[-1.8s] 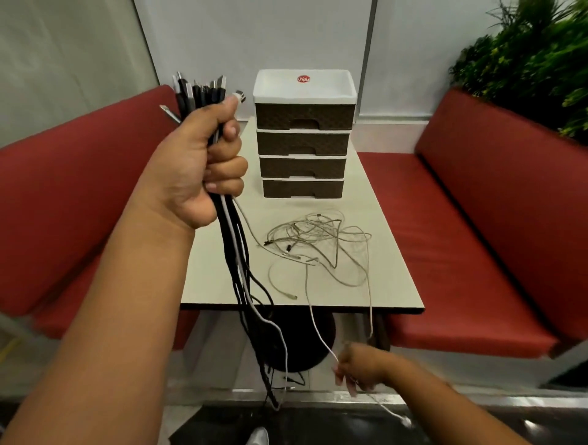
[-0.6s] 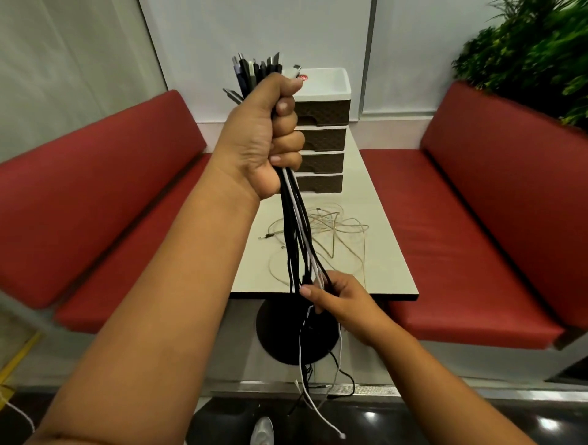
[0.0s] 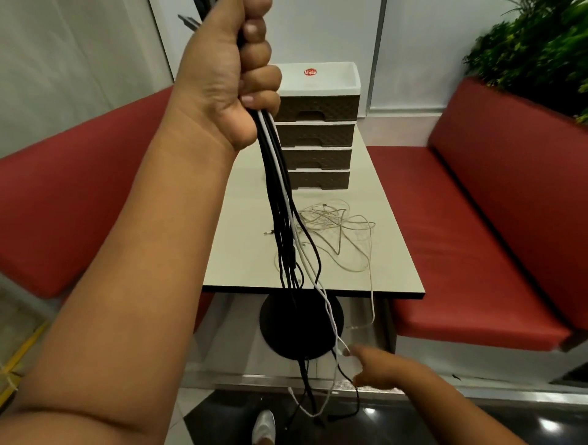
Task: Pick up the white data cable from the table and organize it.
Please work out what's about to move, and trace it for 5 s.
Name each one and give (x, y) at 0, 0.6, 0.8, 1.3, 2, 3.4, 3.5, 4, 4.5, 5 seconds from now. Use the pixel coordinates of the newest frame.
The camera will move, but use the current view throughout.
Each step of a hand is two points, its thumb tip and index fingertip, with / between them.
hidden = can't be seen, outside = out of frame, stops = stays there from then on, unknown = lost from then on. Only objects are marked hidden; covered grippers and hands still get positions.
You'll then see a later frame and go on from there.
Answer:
bundle of black and white cables: (276, 174) (306, 191) (287, 204) (252, 203) (241, 198) (242, 198) (243, 203) (250, 213) (253, 206) (253, 209)
beige cable with black-taped ends: (329, 234) (329, 234) (329, 234) (329, 234) (323, 215) (281, 217) (286, 211) (286, 210) (273, 208) (271, 212)
left hand: (270, 11)/(251, 38) (321, 67)/(289, 97) (288, 81)/(260, 110) (247, 123)/(229, 143) (245, 149)/(253, 153) (268, 159)/(277, 171) (268, 160)/(279, 173) (266, 169)/(272, 176) (265, 166)/(272, 166) (271, 165)/(275, 169)
right hand: (355, 379)/(345, 357) (280, 247)/(298, 267) (275, 277)/(286, 289) (321, 306)/(298, 284) (296, 233)/(292, 235) (292, 155)/(286, 153) (296, 164)/(288, 161) (283, 172)/(276, 175) (272, 173)/(265, 177) (266, 172)/(259, 178)

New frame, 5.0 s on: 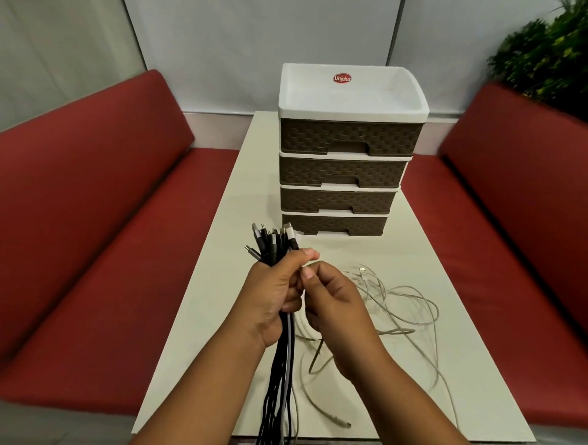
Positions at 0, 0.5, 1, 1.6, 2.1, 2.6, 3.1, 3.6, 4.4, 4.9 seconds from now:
bundle of black and white cables: (286, 339) (280, 353) (254, 384) (263, 368) (272, 392) outside hidden outside outside hidden
beige cable with black-taped ends: (320, 353) outside outside (423, 422) outside hidden hidden hidden hidden hidden
left hand: (312, 253)/(318, 260) (256, 246)/(263, 276) (219, 259)/(209, 301) (251, 258)/(231, 290) (256, 266)/(236, 308) (336, 341)/outside unknown
right hand: (305, 270)/(296, 287) (285, 392)/(283, 420) (378, 381)/(353, 352) (367, 273)/(365, 274) (449, 225)/(443, 250) outside outside outside outside outside

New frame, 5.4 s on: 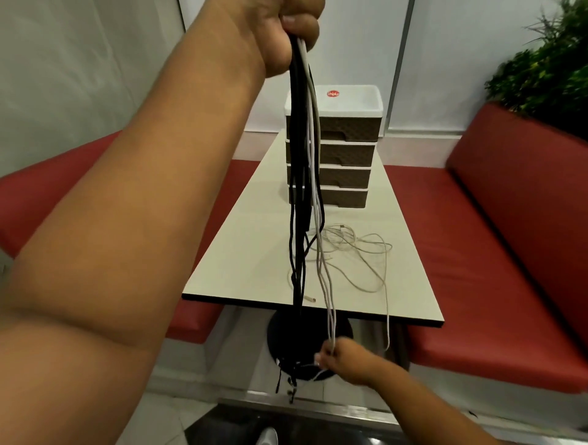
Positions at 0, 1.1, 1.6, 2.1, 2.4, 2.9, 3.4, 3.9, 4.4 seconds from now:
bundle of black and white cables: hidden (273, 227) (272, 222) (259, 214) (256, 212) (261, 207) (267, 211) (266, 214) (260, 207)
white data cable: hidden (333, 240) (333, 240) (321, 226) (318, 183) (280, 204) (281, 201) (276, 216) (316, 248)

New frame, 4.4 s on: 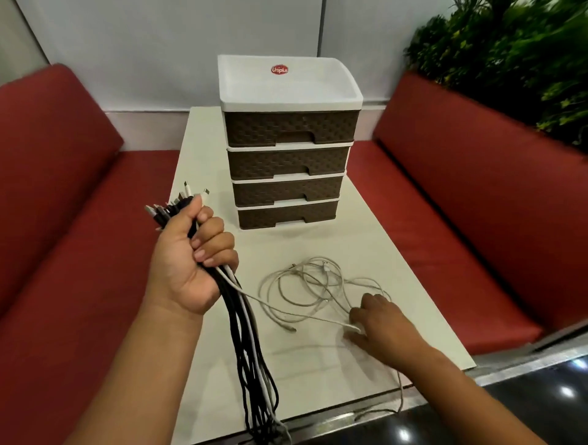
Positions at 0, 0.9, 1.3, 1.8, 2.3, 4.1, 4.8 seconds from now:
bundle of black and white cables: (236, 307) (240, 305) (251, 324) (312, 387) outside hidden outside
white data cable: (317, 318) (352, 139) (374, 185) (442, 293) outside hidden (456, 430)
left hand: (202, 196)/(201, 220) (210, 193)/(207, 221) (217, 198)/(219, 229) (275, 207)/(245, 265) unknown
right hand: (345, 333)/(357, 327) (402, 44)/(395, 67) (427, 118)/(410, 140) (506, 245)/(502, 269) outside unknown

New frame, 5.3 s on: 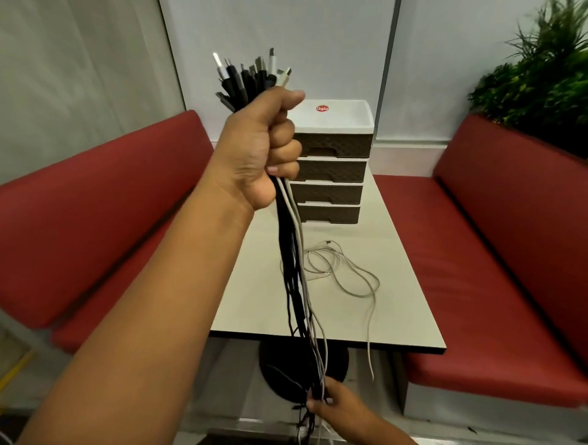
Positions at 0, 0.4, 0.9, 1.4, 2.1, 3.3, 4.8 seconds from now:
bundle of black and white cables: (289, 234) (265, 237) (280, 235) (271, 233) (262, 232) (255, 231) (245, 239)
white data cable: (302, 266) (278, 267) hidden hidden hidden hidden hidden
long off-white data cable: (347, 273) (347, 273) (354, 279) (349, 275) (289, 260) (315, 280) (338, 212)
left hand: (301, 101)/(285, 130) (270, 137)/(239, 162) (300, 168)/(275, 179) (289, 172)/(266, 181) (272, 174)/(284, 185) (262, 181)/(258, 198) (249, 184)/(252, 193)
right hand: (311, 409)/(308, 399) (348, 363)/(336, 359) (364, 338)/(363, 341) (341, 251)/(340, 263) (275, 234)/(273, 234) (251, 222)/(253, 228) (358, 66)/(357, 70)

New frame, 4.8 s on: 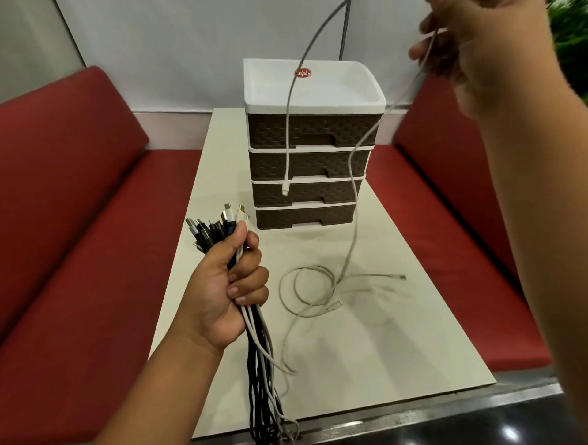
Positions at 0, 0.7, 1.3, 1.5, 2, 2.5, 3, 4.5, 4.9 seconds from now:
bundle of black and white cables: (255, 330) (285, 340) (304, 354) (293, 345) (292, 335) (295, 340) (296, 345) (293, 381) outside
long off-white data cable: (354, 229) (328, 302) (376, 353) (369, 354) (335, 374) (348, 378) (355, 364) (366, 400) outside
left hand: (242, 224)/(253, 244) (272, 226)/(295, 255) (337, 263)/(341, 292) (311, 247)/(323, 272) (295, 238)/(303, 247) (307, 243)/(317, 250) (330, 257)/(327, 264) (275, 259)/(273, 303) (292, 300)/(294, 360)
right hand: (434, 5)/(435, 14) (323, 290)/(327, 288) (317, 219)/(304, 235) (344, 198)/(326, 203) (318, 278)/(308, 306) (318, 290)/(315, 316) (314, 234)/(313, 241) (353, 344)/(354, 349) (319, 347)/(295, 329)

